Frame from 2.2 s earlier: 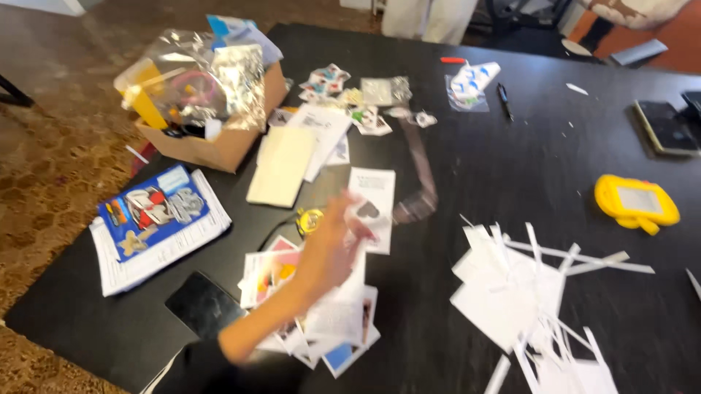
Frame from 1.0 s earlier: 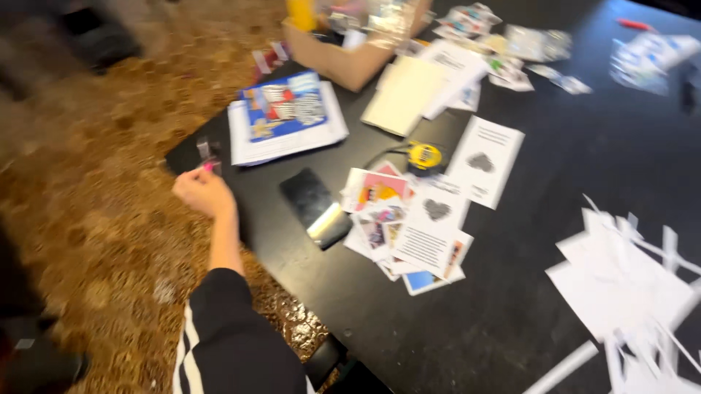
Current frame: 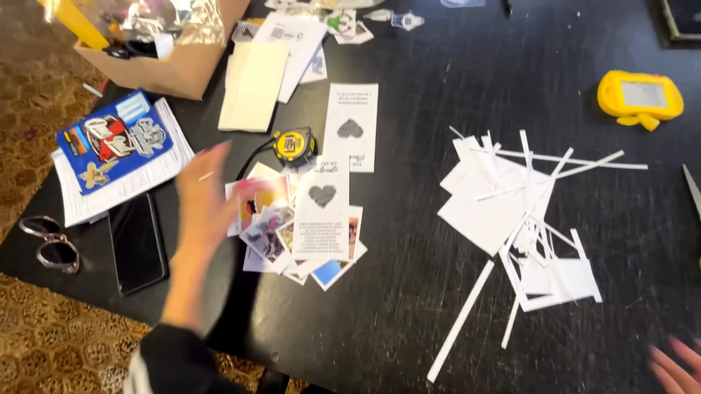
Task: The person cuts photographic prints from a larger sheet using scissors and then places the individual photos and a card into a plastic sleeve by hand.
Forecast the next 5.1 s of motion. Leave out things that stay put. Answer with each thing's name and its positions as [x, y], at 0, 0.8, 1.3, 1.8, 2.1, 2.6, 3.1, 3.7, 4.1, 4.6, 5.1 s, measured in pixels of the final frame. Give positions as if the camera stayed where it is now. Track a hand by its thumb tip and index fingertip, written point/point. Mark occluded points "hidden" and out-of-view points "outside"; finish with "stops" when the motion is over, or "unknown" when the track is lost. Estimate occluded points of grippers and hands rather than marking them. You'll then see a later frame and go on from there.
white Soulmate heart card: [350, 128] [350, 128] [406, 91] stops
white Soulmate heart card: [322, 208] [322, 208] [315, 200] [318, 207] [383, 217] [432, 210] [417, 221] stops
stack of polaroid-style photos: [283, 239] [283, 239] [282, 241] [274, 241] [290, 235] [290, 235] [306, 237] [285, 236] [323, 241] [431, 174] [431, 210]
polaroid-style group selfie photo: hidden hidden hidden hidden hidden [370, 253] [379, 238] [364, 261] [322, 244] [426, 176] [428, 210]
left hand: [246, 180]/[225, 143] [316, 155]/[300, 121] [314, 254]/[298, 212] [327, 257]/[317, 239] [357, 286]/[342, 264] [349, 246]/[346, 235] [298, 214]/[298, 207] [263, 231]/[254, 219] [283, 240]/[294, 224] [301, 237]/[286, 215] [359, 215]/[348, 197]
right hand: [686, 349]/[660, 321] [405, 217]/[403, 191] [368, 151]/[375, 131] [370, 208]/[370, 191] [391, 230]/[397, 209] [439, 221]/[448, 201] [400, 234]/[402, 219] [382, 251]/[380, 240] [326, 240]/[337, 219] [427, 178]/[422, 173] [434, 207]/[434, 202]

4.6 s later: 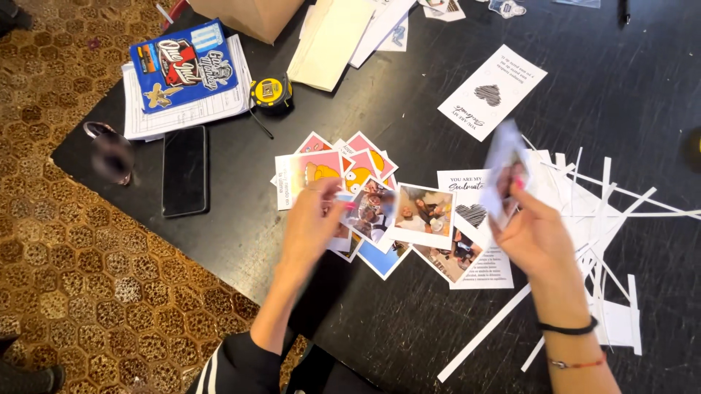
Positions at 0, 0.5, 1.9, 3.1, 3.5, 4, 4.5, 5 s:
stack of polaroid-style photos: [504, 177] [493, 213] [495, 282] [493, 228] [473, 251] [471, 240] [450, 267] [468, 254]
polaroid-style group selfie photo: [506, 177] [499, 213] [504, 281] [502, 230] [482, 255] [470, 263] [458, 271] hidden
left hand: [359, 207]/[348, 182] [414, 201]/[408, 180] [456, 258]/[438, 218] [390, 214]/[350, 177] [388, 210]/[379, 196] [336, 217]/[335, 184] [377, 213]/[371, 206] [363, 229]/[339, 180]
right hand: [508, 180]/[501, 174] [507, 212]/[508, 206] [508, 271]/[499, 262] [521, 242]/[520, 195] [493, 259]/[483, 243] [494, 258]/[488, 231] [456, 272]/[446, 242] [497, 264]/[485, 245]

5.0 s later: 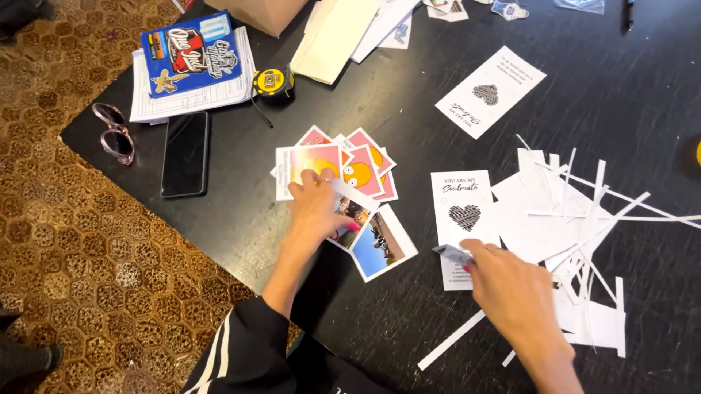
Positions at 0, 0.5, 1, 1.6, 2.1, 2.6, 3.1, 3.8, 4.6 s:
stack of polaroid-style photos: [455, 256] [452, 277] [470, 263] [425, 281] [387, 295] [402, 278] [394, 276] [400, 270] [401, 268]
stack of pink Homer Simpson cards: [320, 166] [320, 166] [320, 166] [320, 166] [320, 166] [320, 166] [320, 166] [320, 166] [328, 182]
blue-sky motorcycle photo: [381, 244] [381, 244] [385, 248] [302, 293] [370, 284] hidden hidden hidden hidden
polaroid-style group selfie photo: hidden hidden hidden [425, 283] hidden hidden hidden [400, 270] [401, 268]
left hand: [351, 225]/[330, 175] [432, 253]/[440, 227] [383, 265]/[361, 226] [301, 313]/[287, 323] [329, 310]/[340, 269] [380, 279]/[393, 268] [383, 275]/[383, 268] [377, 269]/[381, 251] [303, 177]/[297, 172]
right hand: [478, 265]/[468, 246] [469, 308]/[435, 284] [504, 283]/[492, 264] [441, 299]/[426, 286] [406, 312]/[396, 298] [406, 283]/[434, 243] [420, 283]/[400, 251] [413, 272]/[421, 234] [354, 227]/[372, 195]

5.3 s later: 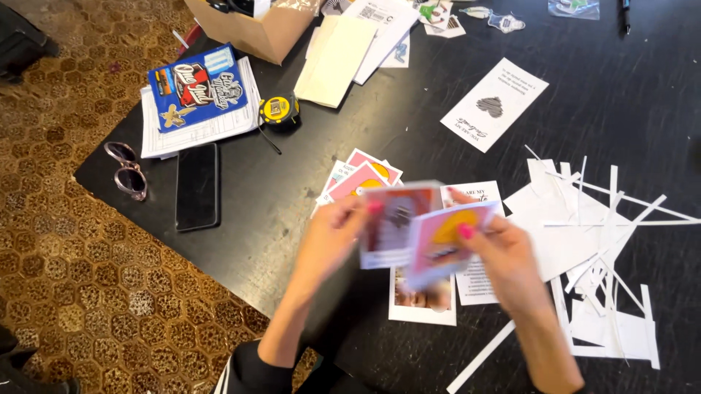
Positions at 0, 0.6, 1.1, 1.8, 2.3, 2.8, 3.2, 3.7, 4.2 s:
stack of pink Homer Simpson cards: [438, 235] [570, 208] [448, 212] [420, 255] [588, 211] [514, 200] [540, 197] [422, 176] [376, 182]
left hand: [373, 206]/[382, 214] [355, 221]/[324, 192] [378, 197]/[382, 204] [409, 240]/[409, 226] [332, 185]/[321, 183] [387, 169]/[387, 175] [365, 196]/[342, 165] [343, 187]/[339, 177] [358, 198]/[357, 186]
right hand: [462, 232]/[461, 216] [562, 206]/[540, 191] [475, 216]/[466, 208] [458, 264]/[434, 258] [609, 220]/[608, 192] [523, 205]/[519, 181] [562, 198]/[550, 184] [426, 173]/[435, 166] [378, 176]/[405, 148]

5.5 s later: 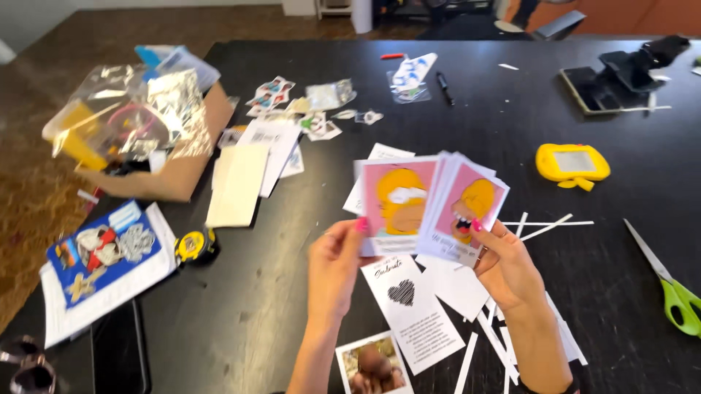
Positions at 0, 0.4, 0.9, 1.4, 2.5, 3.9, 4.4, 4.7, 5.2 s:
stack of pink Homer Simpson cards: [455, 210] [479, 209] [436, 231] [488, 203] [359, 283] [267, 262] [272, 280] stops
left hand: [360, 225]/[370, 225] [356, 228]/[359, 207] [385, 227]/[398, 233] [352, 212]/[359, 219] [319, 333]/[327, 309] [252, 292]/[211, 277] [324, 328]/[300, 300] [372, 381]/[347, 343] [369, 387]/[332, 351]
right hand: [472, 226]/[468, 211] [486, 221]/[482, 203] [446, 233]/[445, 219] [486, 213]/[479, 212] [334, 310]/[336, 307] unknown

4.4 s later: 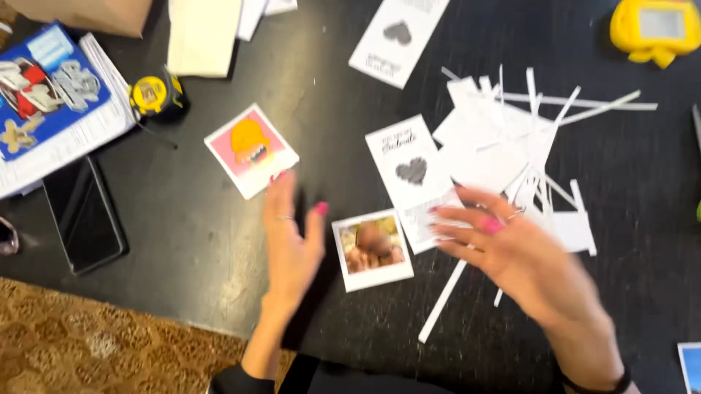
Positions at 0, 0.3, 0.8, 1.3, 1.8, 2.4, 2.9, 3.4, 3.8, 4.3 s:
stack of polaroid-style photos: [371, 248] [370, 248] [366, 253] [323, 258] [225, 238] [266, 270] [285, 290] [225, 289] [283, 301] [287, 296]
blue-sky motorcycle photo: hidden hidden hidden hidden [353, 266] [291, 299] [291, 299] [291, 299] hidden hidden
polaroid-style group selfie photo: [371, 248] [370, 248] [364, 250] [321, 256] [220, 236] [252, 274] [249, 294] [297, 296] [277, 324] [277, 324]
left hand: [313, 209]/[284, 176] [364, 267]/[339, 227] [361, 272]/[321, 234] [326, 284]/[327, 272] [235, 275]/[221, 256] [247, 311]/[248, 294] [251, 324]/[260, 304] [199, 331]/[203, 313] [251, 329]/[264, 316] [254, 334]/[264, 315]
right hand: [482, 229]/[455, 197] [411, 272]/[411, 227] [385, 259]/[378, 243] [363, 257]/[362, 235] [367, 276]/[366, 229] [297, 286]/[292, 250] [274, 294]/[260, 289] [315, 262]/[308, 249] [273, 293]/[254, 269] [287, 284]/[278, 266]

